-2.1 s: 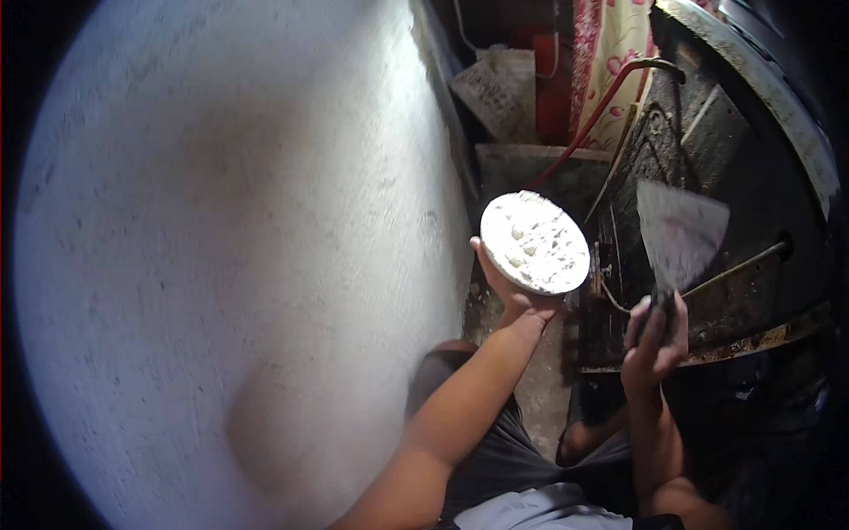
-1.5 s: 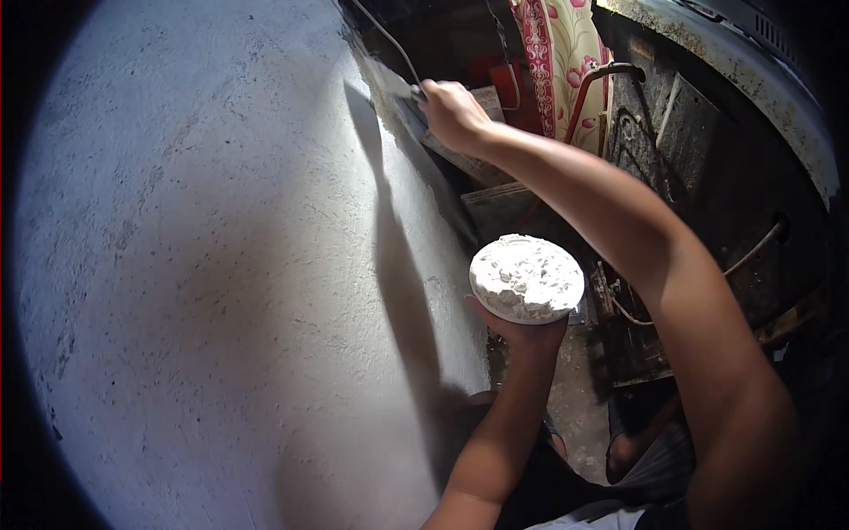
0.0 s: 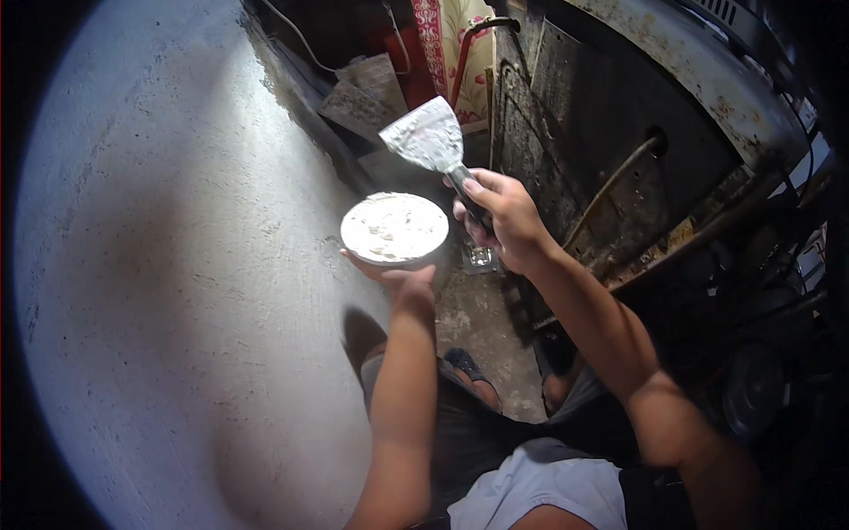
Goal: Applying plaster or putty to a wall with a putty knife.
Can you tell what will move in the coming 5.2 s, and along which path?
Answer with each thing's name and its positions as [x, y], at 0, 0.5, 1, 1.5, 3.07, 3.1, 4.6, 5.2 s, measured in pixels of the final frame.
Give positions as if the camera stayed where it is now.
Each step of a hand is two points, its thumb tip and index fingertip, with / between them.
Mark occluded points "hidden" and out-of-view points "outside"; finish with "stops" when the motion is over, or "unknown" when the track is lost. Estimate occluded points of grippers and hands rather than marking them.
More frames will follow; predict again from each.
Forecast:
round container of white putty: [394, 231] [382, 235] [400, 235] [405, 236] [425, 238] [427, 237] [428, 236] [414, 237]
black-handled putty knife: [442, 155] [507, 214] [497, 236] [496, 240] [484, 250] [484, 250] [486, 258] [489, 239]
left hand: [342, 257]/[370, 208] [322, 255]/[361, 212] [336, 251]/[384, 208] [343, 252]/[392, 209] [370, 231]/[425, 204] [372, 231]/[427, 204] [372, 226]/[428, 203] [353, 239]/[402, 206]
right hand: [468, 182]/[453, 184] [527, 250]/[522, 235] [528, 267]/[522, 246] [525, 271]/[520, 251] [523, 280]/[513, 257] [524, 279]/[513, 258] [526, 274]/[510, 266] [525, 266]/[506, 261]

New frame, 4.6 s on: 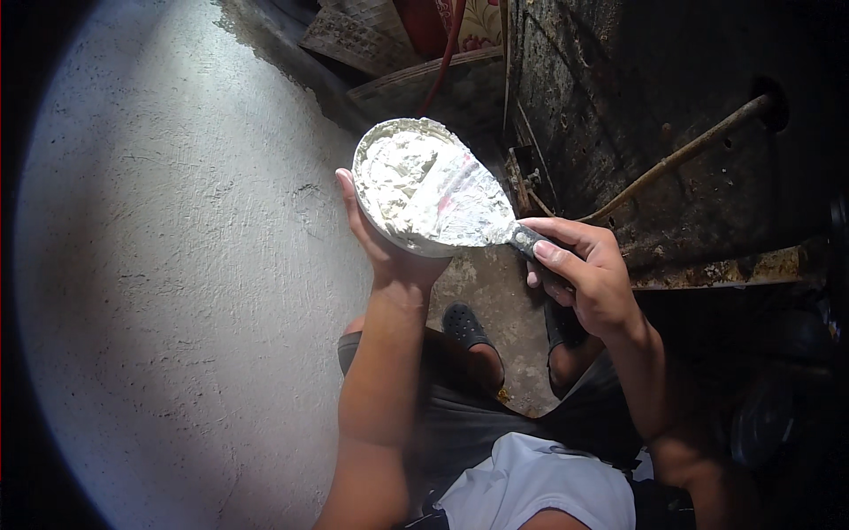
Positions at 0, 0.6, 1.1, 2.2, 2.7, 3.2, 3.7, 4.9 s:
round container of white putty: [413, 185] [396, 185] [405, 172] [404, 175] [421, 158] [427, 152] [430, 149] [414, 150]
black-handled putty knife: [487, 219] [492, 193] [279, 10] [227, 29] [256, 46] [245, 12] outside outside
left hand: [337, 176]/[413, 141] [318, 192]/[382, 146] [344, 173]/[402, 136] [344, 167]/[405, 132] [360, 159]/[412, 116] [358, 158]/[410, 121] [359, 158]/[414, 113] [347, 163]/[399, 117]
right hand: [540, 247]/[518, 230] [540, 235]/[514, 224] [301, 28]/[298, 35] [240, 49]/[244, 25] [284, 60]/[277, 42] [266, 34]/[269, 35] [291, 15]/[295, 11] [295, 7]/[292, 4]

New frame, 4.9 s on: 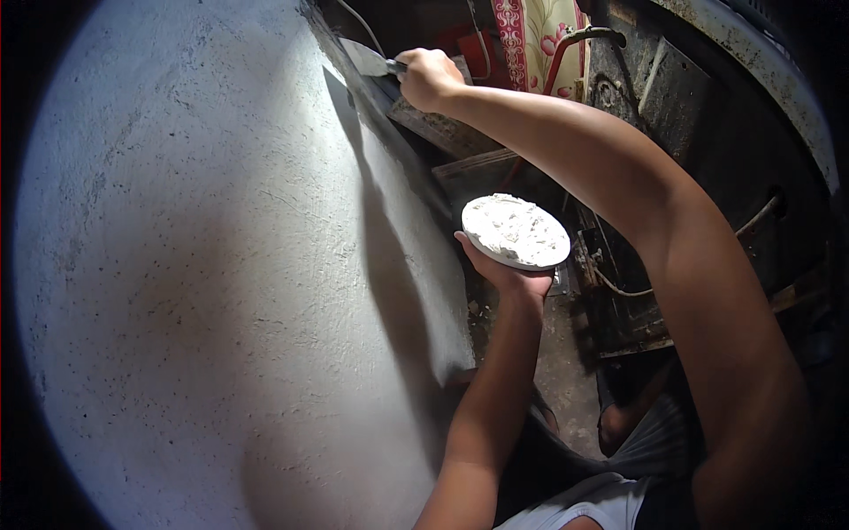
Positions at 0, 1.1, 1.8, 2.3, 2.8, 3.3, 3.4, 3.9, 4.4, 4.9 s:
black-handled putty knife: [377, 64] [362, 97] [350, 79] [358, 132] [346, 34] [394, 97] [398, 80] [377, 118] [380, 102] [389, 116]
right hand: [408, 79]/[402, 74] [384, 112]/[386, 117] [378, 90]/[383, 95] [395, 146]/[389, 135] [382, 52]/[372, 39] [429, 109]/[416, 94] [426, 94]/[418, 77] [413, 130]/[402, 112] [399, 115]/[401, 115] [417, 133]/[417, 122]

